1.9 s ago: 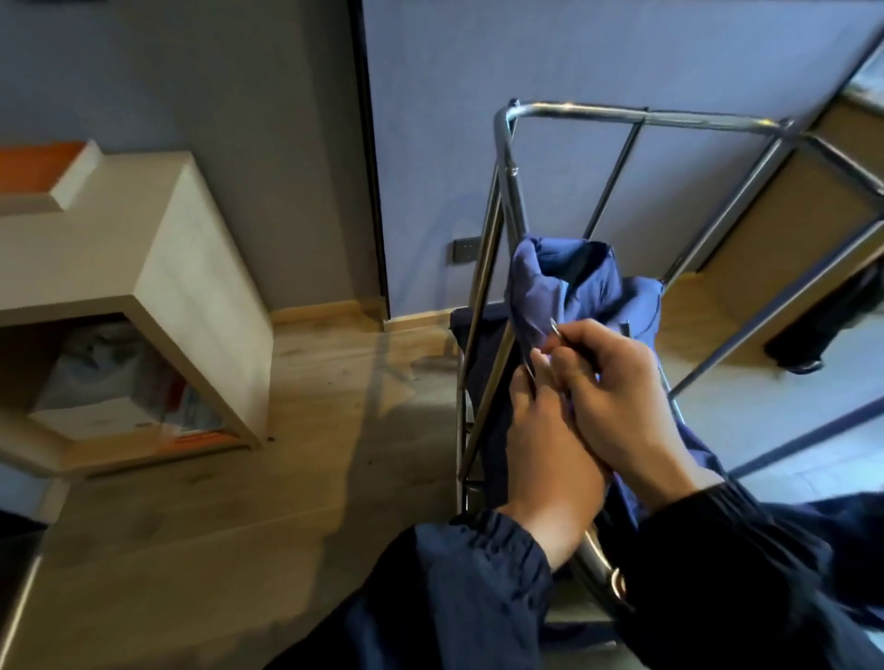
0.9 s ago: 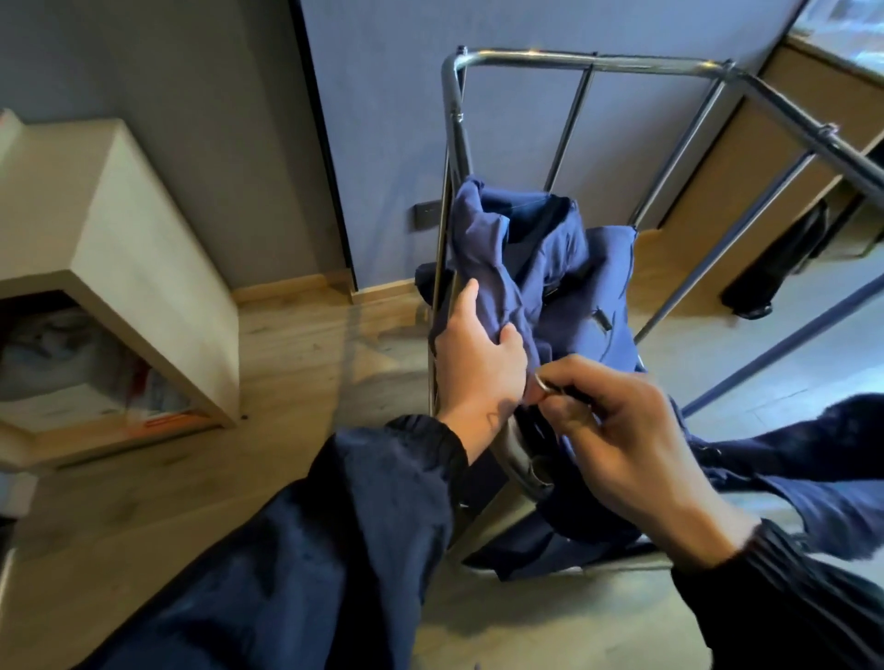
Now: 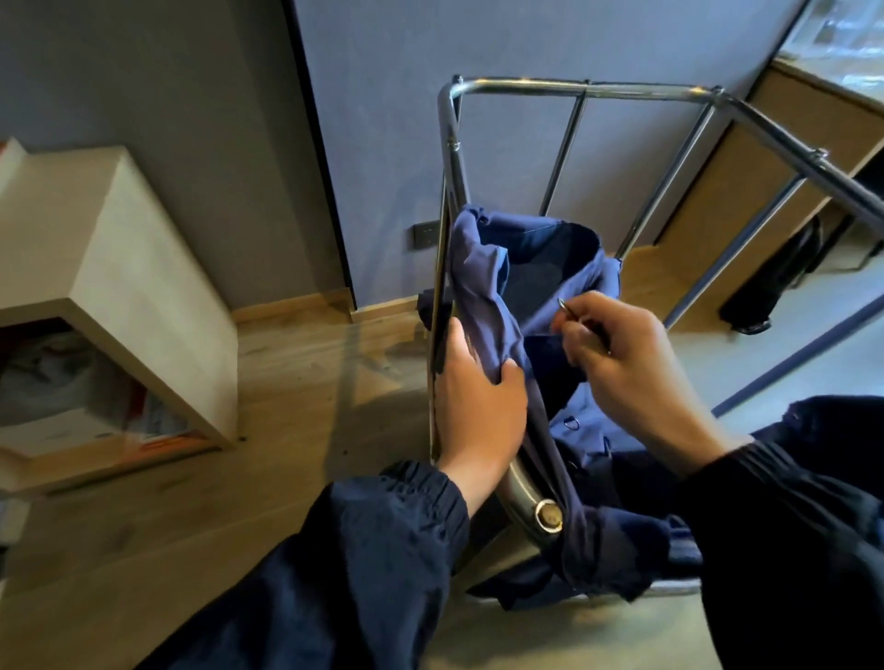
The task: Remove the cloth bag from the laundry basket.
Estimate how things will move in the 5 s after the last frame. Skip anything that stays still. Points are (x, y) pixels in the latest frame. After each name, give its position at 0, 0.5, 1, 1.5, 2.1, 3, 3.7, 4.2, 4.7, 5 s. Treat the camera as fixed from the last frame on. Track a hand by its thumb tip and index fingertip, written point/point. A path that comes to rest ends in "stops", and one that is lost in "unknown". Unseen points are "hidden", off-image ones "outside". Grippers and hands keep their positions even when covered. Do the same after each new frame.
navy blue cloth bag: (566, 394) (517, 375) (494, 322) (463, 323) (469, 344) (458, 360) (447, 357) (460, 350) stops
left hand: (510, 359)/(479, 312) (479, 313)/(469, 306) (483, 284)/(481, 274) (454, 266)/(463, 258) (445, 272)/(454, 280) (434, 287)/(428, 274) (431, 285)/(433, 277) (434, 276)/(439, 285) (435, 276)/(433, 288) (430, 280)/(429, 276)
right hand: (563, 323)/(555, 339) (476, 270)/(468, 276) (431, 205)/(427, 213) (434, 213)/(436, 218) (424, 228)/(421, 232) (411, 237)/(401, 240) (392, 195)/(378, 202) (422, 256)/(424, 263) (418, 257)/(427, 270) (442, 238)/(433, 246)

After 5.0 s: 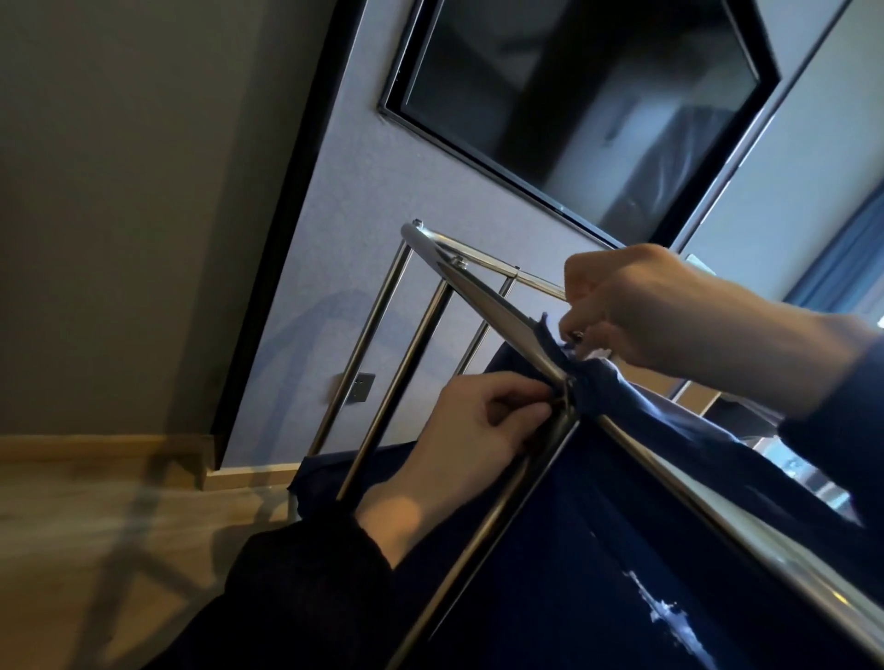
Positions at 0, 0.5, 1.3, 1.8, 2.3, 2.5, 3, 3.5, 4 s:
navy blue cloth bag: (615, 532) (623, 527) (620, 524) (608, 521) (619, 513) (613, 513) (620, 507) (628, 514) (614, 523)
left hand: (547, 407)/(568, 396) (569, 408)/(575, 395) (582, 395)/(582, 392) (589, 405)/(573, 389) (559, 342)/(549, 323) (615, 333)/(612, 305) (614, 272)/(592, 304) (569, 319)/(609, 324) (555, 356)/(549, 360)
right hand: (578, 348)/(575, 353) (573, 344)/(566, 340) (566, 333)/(574, 348) (573, 322)/(569, 331) (587, 277)/(583, 285) (643, 249)/(631, 244) (627, 232)/(630, 220) (563, 310)/(547, 285) (553, 346)/(522, 340)

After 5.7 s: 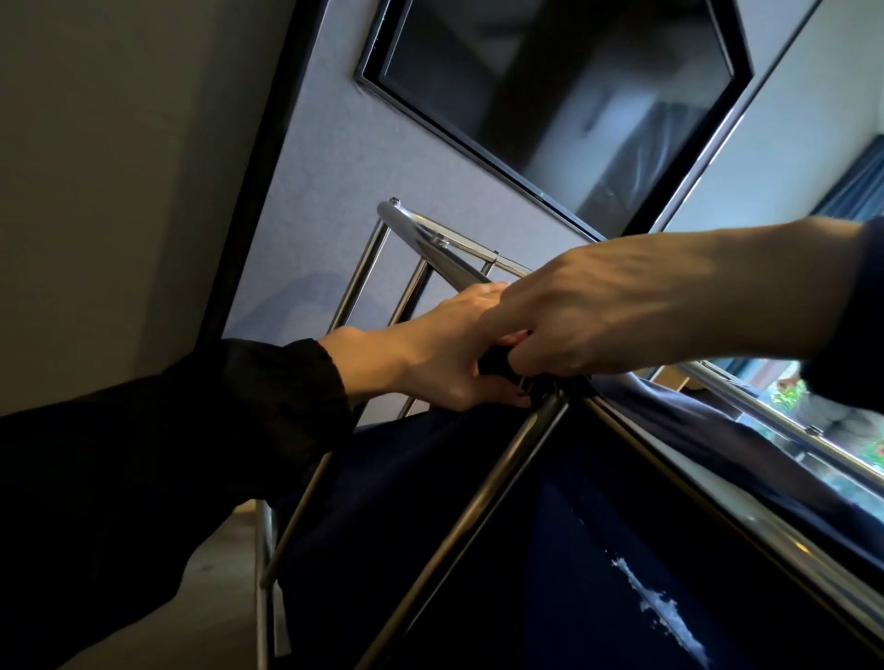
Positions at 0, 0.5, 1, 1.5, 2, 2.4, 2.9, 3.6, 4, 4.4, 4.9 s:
left hand: (530, 389)/(522, 363) (527, 391)/(516, 369) (533, 386)/(521, 356) (530, 391)/(526, 364) (539, 368)/(542, 345) (527, 393)/(535, 363) (528, 395)/(536, 366) (546, 393)/(550, 347) (537, 385)/(528, 390) (520, 379)/(532, 382) (517, 380)/(527, 388)

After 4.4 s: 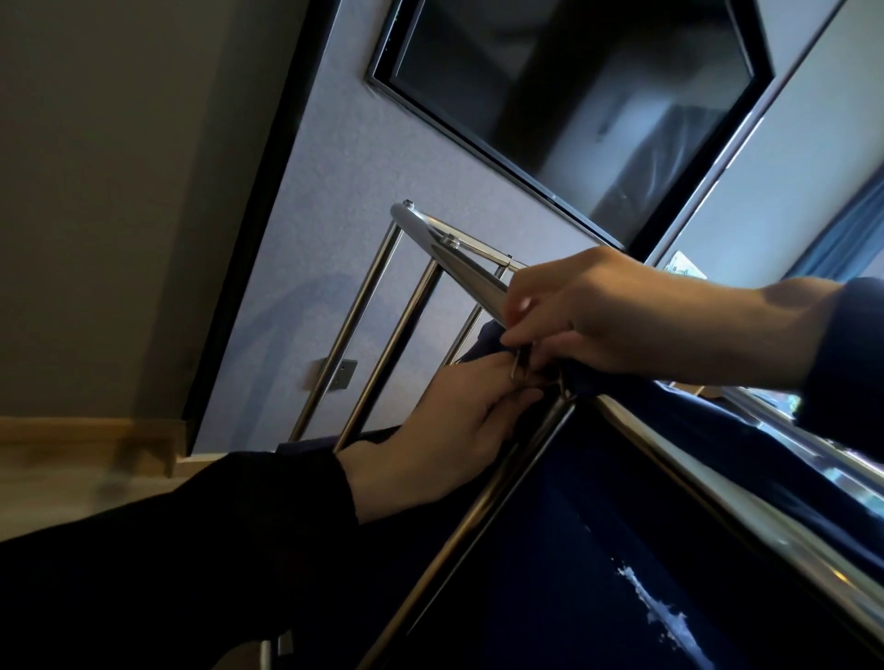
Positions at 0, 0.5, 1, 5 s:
left hand: (524, 380)/(537, 383) (522, 381)/(532, 390) (508, 384)/(517, 394) (514, 400)/(526, 403)
right hand: (533, 344)/(513, 347) (538, 354)/(552, 351) (572, 353)/(563, 361) (537, 378)/(533, 374)

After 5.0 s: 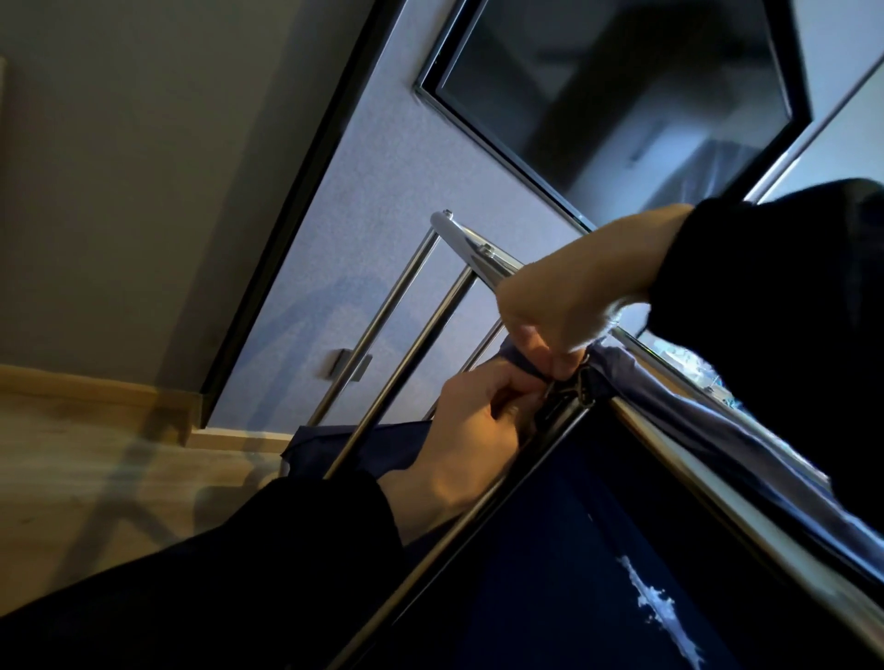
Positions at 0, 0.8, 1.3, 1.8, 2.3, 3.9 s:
navy blue cloth bag: (601, 532) (610, 550) (604, 508) (859, 584) (691, 636) (713, 601)
left hand: (528, 398)/(541, 401) (577, 359)/(557, 374) (623, 312)/(609, 320) (650, 373)/(608, 390) (606, 487)/(600, 492) (757, 600)/(717, 600)
right hand: (553, 379)/(550, 375) (578, 315)/(557, 322) (612, 324)/(593, 313) (691, 478)/(670, 488) (642, 621)/(618, 633) (708, 650)/(672, 625)

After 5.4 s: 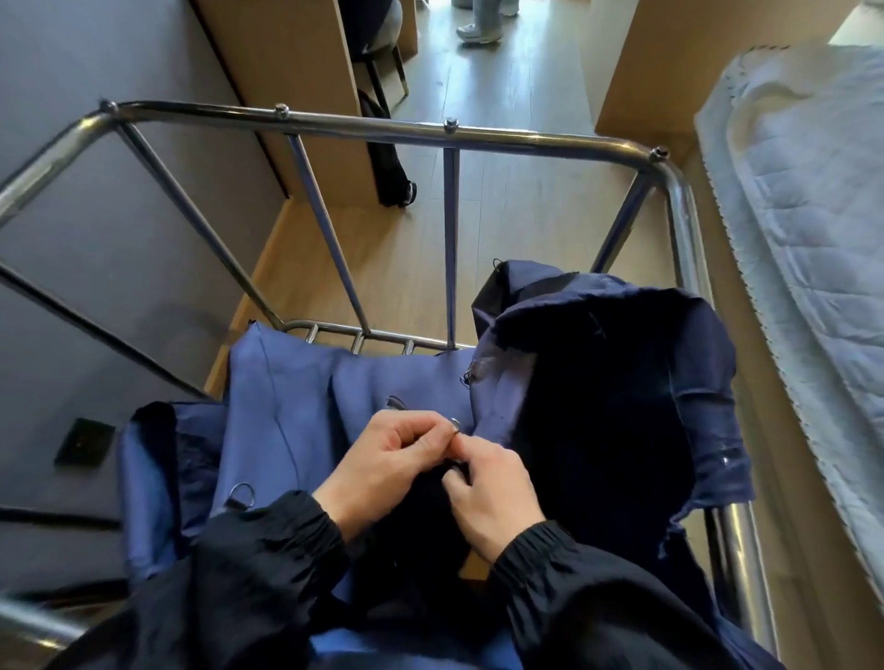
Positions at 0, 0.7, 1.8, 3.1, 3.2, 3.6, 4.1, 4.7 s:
navy blue cloth bag: (442, 428) (498, 419) (512, 386) (452, 435) (449, 436) (445, 436) (432, 478) (445, 494)
left hand: (457, 426)/(470, 458) (551, 420)/(551, 399) (583, 418)/(589, 430) (471, 511)/(472, 524) (472, 527)/(470, 533) (446, 480)/(446, 473) (419, 461)/(419, 474) (447, 489)/(438, 488)
right hand: (449, 467)/(431, 454) (552, 401)/(535, 397) (572, 403)/(570, 387) (496, 423)/(498, 425) (497, 439)/(497, 438) (452, 430)/(449, 426) (429, 468)/(435, 475) (437, 479)/(450, 484)

